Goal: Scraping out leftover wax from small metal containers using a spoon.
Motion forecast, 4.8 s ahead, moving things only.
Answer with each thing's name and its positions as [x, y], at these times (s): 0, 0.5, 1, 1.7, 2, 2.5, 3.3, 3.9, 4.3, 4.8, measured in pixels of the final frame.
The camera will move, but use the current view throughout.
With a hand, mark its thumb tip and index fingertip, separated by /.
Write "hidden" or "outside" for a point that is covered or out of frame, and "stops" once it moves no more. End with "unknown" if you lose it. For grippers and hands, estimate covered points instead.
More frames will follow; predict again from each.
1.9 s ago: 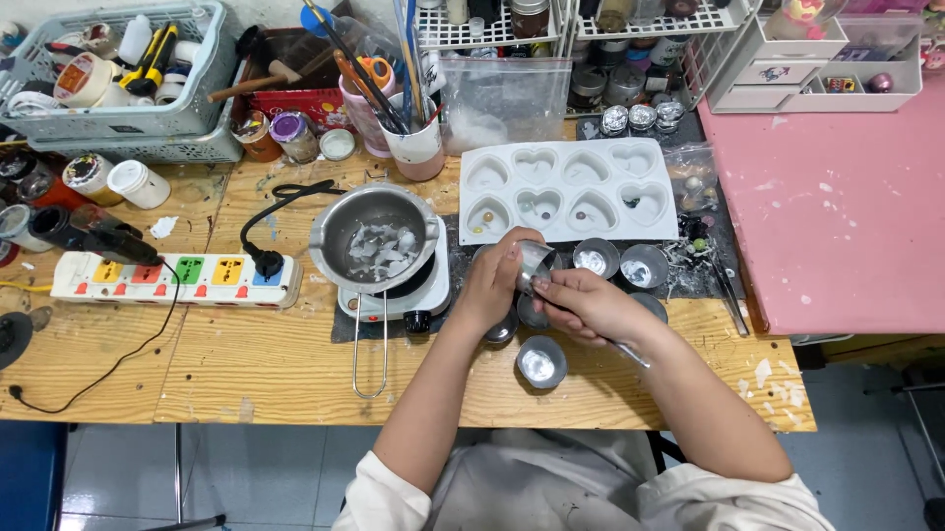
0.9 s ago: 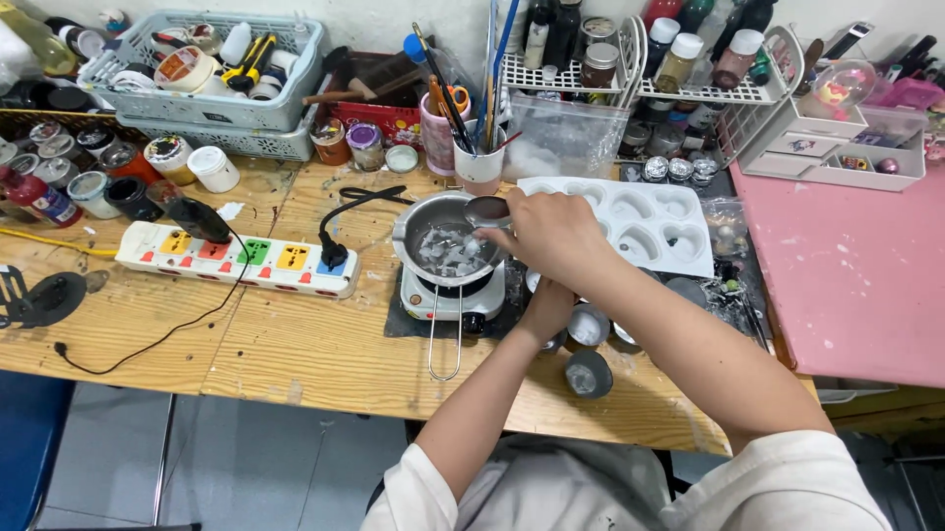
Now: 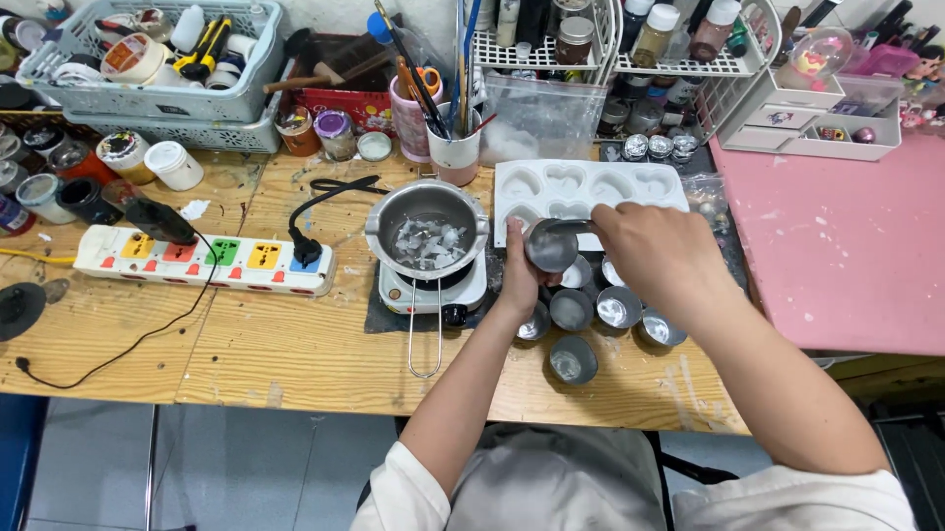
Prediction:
metal spoon: [567, 227] [560, 236] [567, 231] [572, 238] [570, 252] [586, 256] [584, 249] [590, 254] [592, 251] [613, 255]
small round metal cup: [551, 246] [549, 247] [553, 244] [557, 252] [559, 268] [572, 276] [574, 259] [576, 270] [570, 264] [581, 258]
small white lump of wax: hidden hidden hidden hidden hidden hidden hidden [578, 282] [570, 270] [595, 253]
left hand: [510, 220]/[559, 242] [514, 225]/[553, 226] [521, 228]/[555, 223] [521, 229]/[559, 231] [536, 241]/[564, 250] [555, 247]/[580, 263] [548, 233]/[576, 237] [554, 237]/[583, 256] [544, 231]/[578, 251] [553, 228]/[584, 242]
right hand: [600, 233]/[612, 233] [600, 255]/[600, 249] [603, 252]/[603, 241] [608, 257]/[608, 246] [605, 268]/[604, 262] [618, 269]/[615, 261] [615, 268]/[617, 263] [600, 261]/[615, 269] [609, 262]/[633, 266] [615, 257]/[620, 289]

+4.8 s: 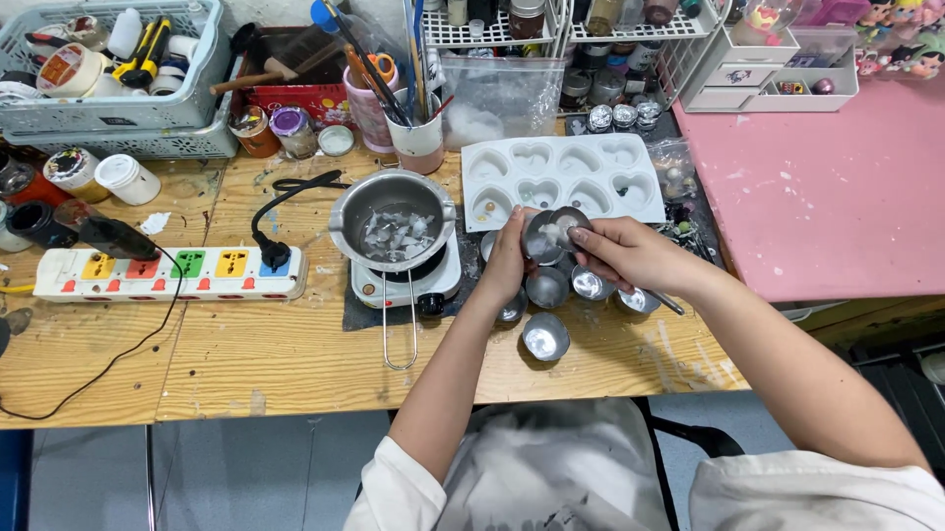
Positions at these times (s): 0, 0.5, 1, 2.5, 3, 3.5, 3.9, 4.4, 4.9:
metal spoon: [573, 232] [666, 222] [646, 231] [598, 215] stops
small round metal cup: [545, 237] [599, 289] [593, 319] stops
small white lump of wax: [557, 232] [649, 219] [627, 231] [555, 231] [566, 245] [565, 248] [562, 243] [559, 251] [555, 234]
left hand: [514, 209]/[548, 221] [593, 320]/[603, 261] [595, 341]/[601, 273] [551, 228]/[555, 223] [557, 239]/[562, 236] [576, 247]/[563, 247] [566, 240]/[555, 248] [558, 238]/[559, 255] [548, 229]/[556, 237]
right hand: [576, 234]/[584, 266] [661, 232]/[657, 262] [638, 243]/[636, 269] [600, 234]/[614, 212] [572, 251]/[576, 233] [573, 253]/[573, 240] [568, 256]/[571, 247] [571, 260]/[580, 253] [586, 254]/[587, 241]

